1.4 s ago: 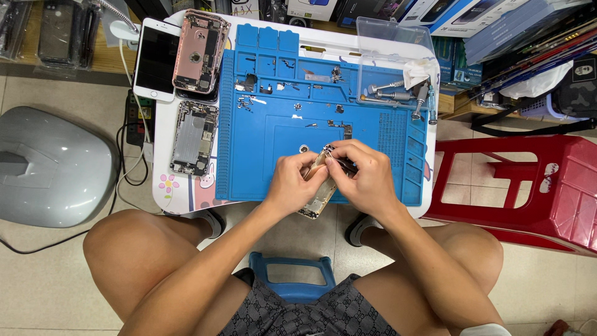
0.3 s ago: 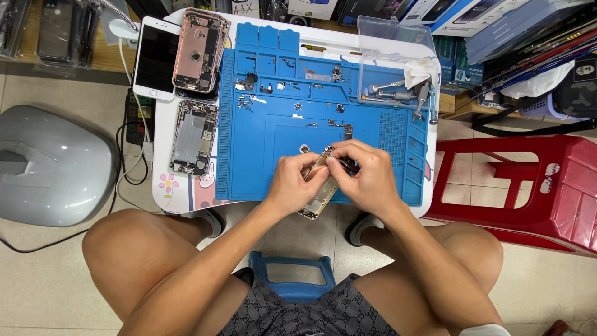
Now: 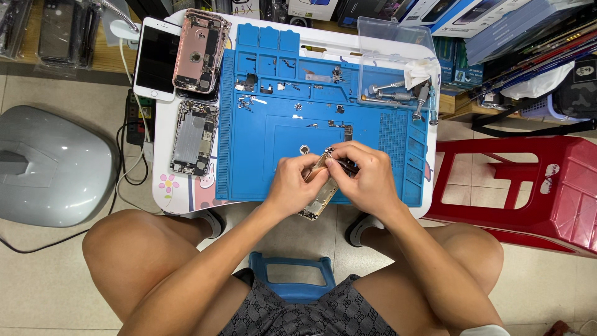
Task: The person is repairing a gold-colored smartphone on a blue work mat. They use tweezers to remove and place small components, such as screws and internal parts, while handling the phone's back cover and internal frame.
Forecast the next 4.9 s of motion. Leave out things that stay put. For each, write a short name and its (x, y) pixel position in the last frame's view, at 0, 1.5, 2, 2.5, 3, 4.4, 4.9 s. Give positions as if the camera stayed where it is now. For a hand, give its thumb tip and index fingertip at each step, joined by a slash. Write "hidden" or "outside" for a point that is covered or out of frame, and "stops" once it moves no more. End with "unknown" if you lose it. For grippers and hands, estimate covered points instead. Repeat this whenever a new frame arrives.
gold phone back housing: (320, 186) (319, 174) (317, 174) (322, 174) (318, 176) (317, 177) (304, 172)
metal tweezers: (347, 166) (418, 145) (418, 142) (418, 139) (409, 138) (516, 180) (487, 183)
left hand: (325, 172)/(326, 173) (325, 153)/(321, 139) (325, 153)/(321, 142) (330, 153)/(324, 149) (326, 156)/(319, 159) (309, 149)/(310, 135) (299, 142)/(306, 153)
right hand: (331, 158)/(332, 163) (408, 128)/(394, 127) (406, 126)/(397, 139) (405, 123)/(396, 137) (398, 128)/(394, 129) (517, 160)/(508, 151) (480, 165)/(472, 159)

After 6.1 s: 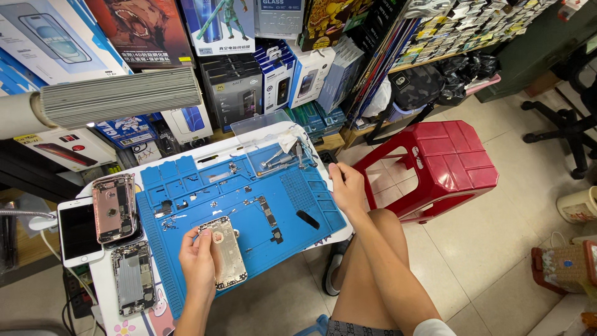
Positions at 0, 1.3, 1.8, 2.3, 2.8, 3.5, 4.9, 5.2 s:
gold phone back housing: (223, 254) (215, 263) (212, 258) (195, 210) (166, 187) (156, 181) (214, 233) (248, 258)
metal tweezers: (342, 175) hidden hidden hidden (358, 141) hidden hidden hidden
left hand: (206, 231)/(202, 229) (195, 243)/(189, 237) (198, 233)/(199, 244) (184, 188)/(188, 193) (152, 167)/(154, 167) (130, 165)/(141, 173) (195, 218)/(201, 218) (233, 232)/(242, 238)
right hand: (332, 165)/(332, 182) (365, 147)/(356, 158) (388, 145)/(376, 151) (366, 146)/(364, 154) (352, 136)/(352, 150) (357, 132)/(356, 142) (346, 128)/(337, 129) (290, 172)/(283, 174)

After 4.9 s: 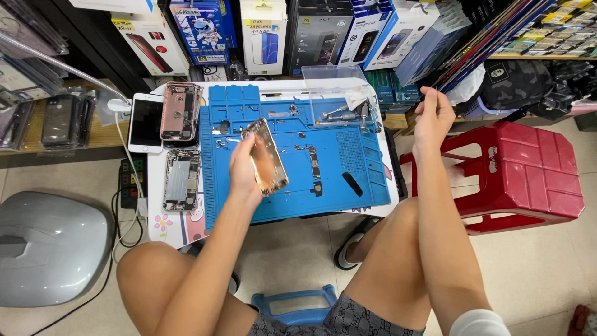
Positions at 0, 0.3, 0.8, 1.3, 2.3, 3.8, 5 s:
gold phone back housing: (265, 157) (291, 190) (298, 179) (287, 184) stops
left hand: (252, 136)/(257, 139) (284, 161)/(290, 170) (290, 168)/(291, 157) (289, 167)/(290, 155) (288, 170)/(290, 157) stops
right hand: (433, 91)/(422, 91) (360, 117)/(352, 117) (291, 159)/(288, 150) (296, 154)/(292, 154) (294, 158)/(288, 156) stops

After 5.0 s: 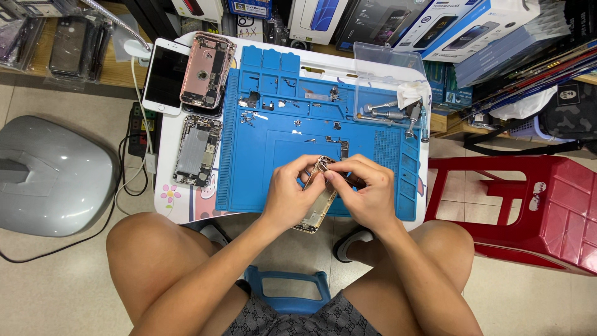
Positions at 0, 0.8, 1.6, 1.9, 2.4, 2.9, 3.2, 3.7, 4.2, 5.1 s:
gold phone back housing: (316, 196) (317, 196) (316, 192) (326, 200) (334, 208) (329, 189) (327, 184) (327, 190) (309, 170) (325, 197)
metal tweezers: (353, 180) (353, 179) hidden hidden hidden hidden (382, 174) (367, 187) (486, 175) (369, 191)
left hand: (321, 177)/(326, 163) (321, 176)/(327, 162) (313, 165)/(328, 163) (327, 179)/(339, 171) (343, 181)/(351, 185) (323, 170)/(318, 145) (322, 162)/(321, 150) (333, 176)/(331, 179) (317, 151)/(313, 170) (338, 181)/(336, 176)
right hand: (330, 170)/(325, 168) (330, 169)/(325, 167) (398, 151)/(386, 140) (379, 172)/(368, 170) (342, 194)/(342, 197) (406, 160)/(386, 166) (374, 170)/(363, 169) (345, 180)/(342, 183) (505, 164)/(478, 156) (358, 185)/(356, 171)

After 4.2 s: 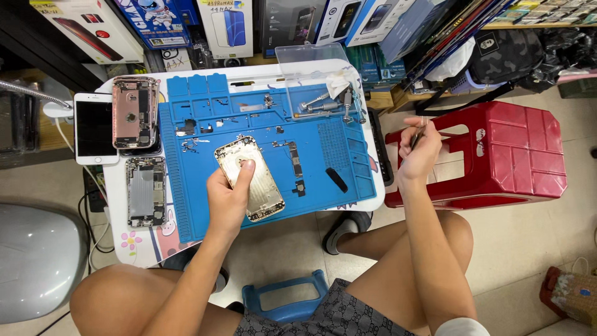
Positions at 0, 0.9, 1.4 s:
gold phone back housing: (250, 179) (279, 200) (273, 196)
metal tweezers: (416, 138) (313, 183) (307, 184)
left hand: (252, 159)/(254, 178) (285, 181)/(284, 176) (280, 183)/(272, 164)
right hand: (428, 124)/(405, 123) (302, 180)/(297, 167) (293, 177)/(284, 174)

